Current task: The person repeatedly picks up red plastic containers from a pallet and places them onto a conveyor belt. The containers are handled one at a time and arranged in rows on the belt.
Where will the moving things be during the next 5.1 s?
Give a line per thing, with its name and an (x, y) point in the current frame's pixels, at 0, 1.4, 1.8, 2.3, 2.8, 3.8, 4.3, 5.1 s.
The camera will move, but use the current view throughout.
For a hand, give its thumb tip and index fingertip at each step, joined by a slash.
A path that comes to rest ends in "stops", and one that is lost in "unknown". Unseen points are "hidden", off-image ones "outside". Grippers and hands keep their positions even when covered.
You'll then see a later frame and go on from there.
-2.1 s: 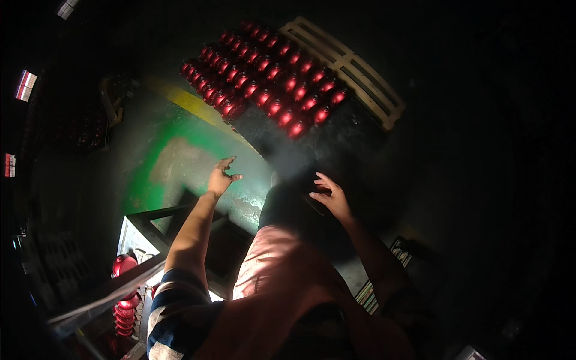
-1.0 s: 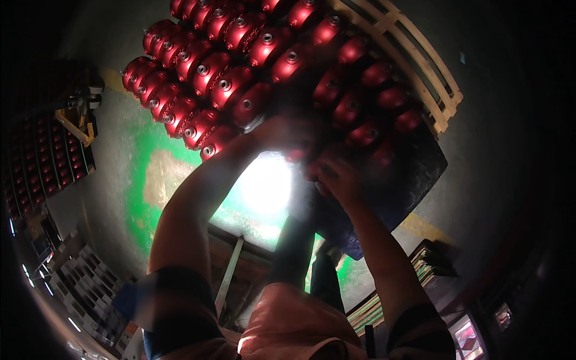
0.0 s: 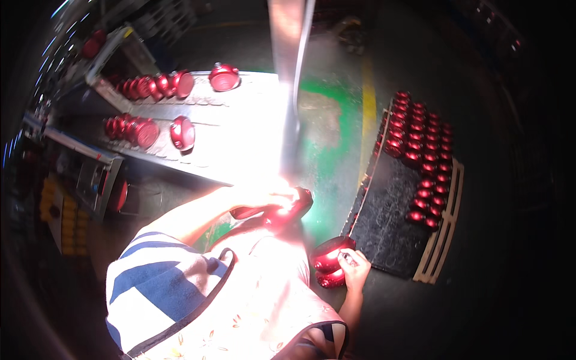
pair of red containers: (275, 209) (213, 86) (214, 91) (196, 77) (196, 77) hidden hidden hidden
pair of red containers: (333, 263) (245, 84) (237, 80) (224, 63) (224, 63) (224, 63) hidden hidden
left hand: (287, 204)/(294, 193) (248, 98)/(253, 91) (243, 109)/(247, 100) (214, 84)/(217, 82) (194, 96)/(203, 95) (294, 179)/(295, 179) (288, 131)/(288, 131) (356, 73)/(364, 77)
right hand: (340, 257)/(342, 252) (294, 120)/(291, 112) (274, 119)/(272, 113) (274, 94)/(276, 89) (260, 141)/(251, 126) (382, 149)/(382, 133) (372, 115)/(369, 103) (391, 131)/(401, 136)

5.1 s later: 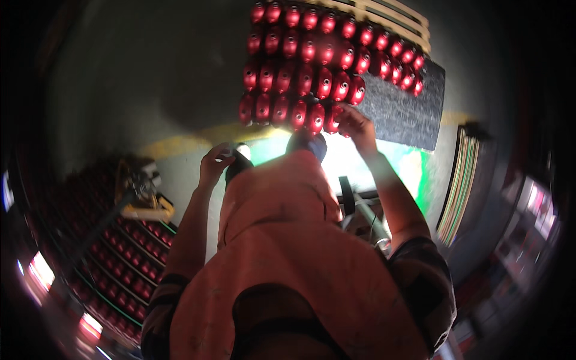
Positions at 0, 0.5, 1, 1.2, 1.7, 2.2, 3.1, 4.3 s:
pair of red containers: (255, 108) (248, 108) (241, 98) (224, 116) (251, 103) (330, 169) (394, 224) (421, 190)
pair of red containers: (290, 112) (285, 112) (272, 107) (266, 125) (316, 173) (320, 276) (385, 254) (410, 219)
left hand: (231, 158)/(227, 143) (242, 120)/(248, 103) (236, 118)/(241, 110) (214, 129)/(219, 122) (246, 99)/(256, 97) (339, 165)/(350, 168) (395, 228)/(399, 225) (354, 245)/(360, 246)
right hand: (337, 123)/(336, 103) (284, 121)/(285, 102) (261, 120)/(258, 113) (256, 140)/(254, 131) (294, 182)/(302, 170) (319, 269)/(327, 267) (387, 247)/(393, 244) (351, 267)/(358, 279)

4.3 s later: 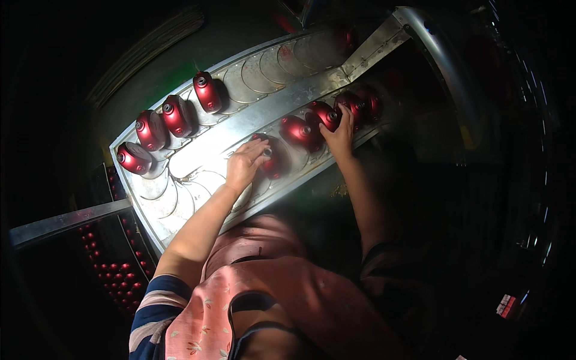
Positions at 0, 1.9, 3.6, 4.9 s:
pair of red containers: hidden (158, 265) (173, 304) (158, 271)
red container: hidden (146, 248) (165, 284) (328, 117)
left hand: (267, 161)/(267, 148) (164, 257)/(154, 256) (169, 307)/(164, 302) (142, 278)/(134, 267)
right hand: (316, 126)/(334, 106) (156, 253)/(151, 254) (170, 286)/(163, 280) (337, 99)/(333, 90)

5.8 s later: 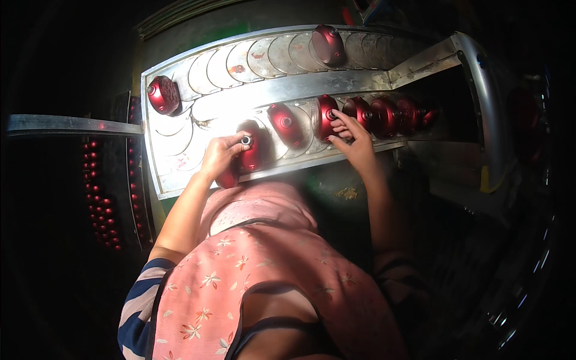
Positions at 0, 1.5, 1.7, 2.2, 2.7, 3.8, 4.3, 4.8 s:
pair of red containers: (121, 240) (121, 240) (121, 240) (118, 240) (110, 239) (106, 267) (166, 186) (217, 138)
pair of red containers: (117, 223) (117, 223) (117, 223) (115, 226) (118, 223) (142, 250) (227, 180) (270, 126)
left hand: (245, 148)/(246, 136) (160, 245)/(156, 243) (159, 253)/(160, 251) (146, 237)/(140, 233) (139, 234)/(136, 232) (136, 245)/(133, 240) (191, 168)/(192, 158) (236, 142)/(238, 128)
right hand: (337, 138)/(341, 113) (149, 215)/(140, 207) (146, 215)/(138, 208) (136, 222)/(132, 224) (140, 224)/(139, 225) (169, 234)/(165, 227) (248, 168)/(242, 159) (274, 126)/(270, 115)

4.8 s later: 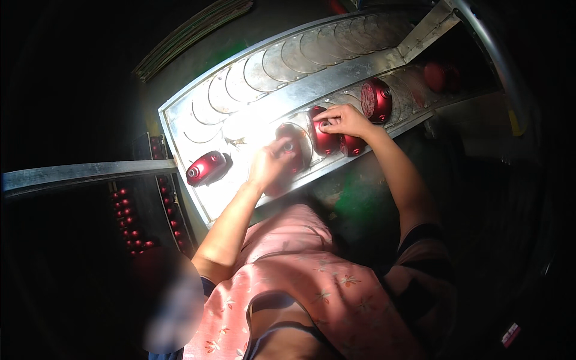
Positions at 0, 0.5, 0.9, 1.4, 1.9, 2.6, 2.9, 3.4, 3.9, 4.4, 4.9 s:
pair of red containers: (285, 157) (325, 155) hidden hidden hidden hidden hidden hidden hidden hidden hidden
pair of red containers: (335, 133) (386, 135) hidden hidden hidden hidden hidden hidden hidden hidden hidden
pair of red containers: (156, 275) (156, 275) (156, 275) (156, 275) (161, 267) (152, 272) (160, 294) (163, 299) (185, 284) (256, 195) (284, 169)
pair of red containers: (150, 261) (150, 261) (150, 261) (150, 261) (148, 255) (147, 257) (147, 270) (143, 290) (234, 287) (313, 193) (342, 150)
left hand: (289, 155)/(286, 140) (353, 163)/(357, 151) (250, 245)/(249, 234) (191, 269)/(184, 265) (179, 269)/(173, 271) (169, 268)/(165, 266) (186, 295)/(181, 292) (179, 293)/(174, 290) (189, 275)/(188, 269) (255, 182)/(255, 169) (290, 159)/(287, 145)
right hand: (325, 131)/(317, 120) (429, 88)/(426, 76) (283, 190)/(273, 177) (177, 250)/(165, 243) (161, 248)/(154, 247) (161, 255)/(159, 256) (165, 268)/(161, 272) (169, 282)/(161, 280) (246, 264)/(244, 255) (315, 175)/(309, 162) (337, 131)/(332, 116)

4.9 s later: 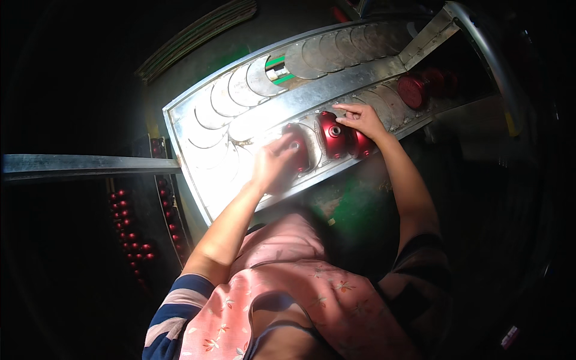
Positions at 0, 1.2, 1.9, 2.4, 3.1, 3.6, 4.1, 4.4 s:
pair of red containers: (147, 238) (147, 238) (152, 239) (152, 239) (161, 279) (172, 277) (277, 187) (330, 133)
pair of red containers: (155, 245) (155, 245) (170, 243) (176, 244) (142, 248) (222, 278) (368, 166) (385, 111)
left hand: (293, 150)/(290, 136) (185, 262)/(182, 259) (158, 240)/(150, 238) (158, 235)/(154, 233) (164, 279)/(160, 276) (170, 273)/(167, 267) (271, 186)/(273, 175) (331, 123)/(329, 113)
right hand: (339, 122)/(333, 107) (201, 232)/(187, 224) (183, 243)/(178, 245) (191, 247)/(187, 249) (164, 257)/(157, 255) (225, 268)/(219, 257) (362, 161)/(357, 149) (371, 106)/(365, 97)

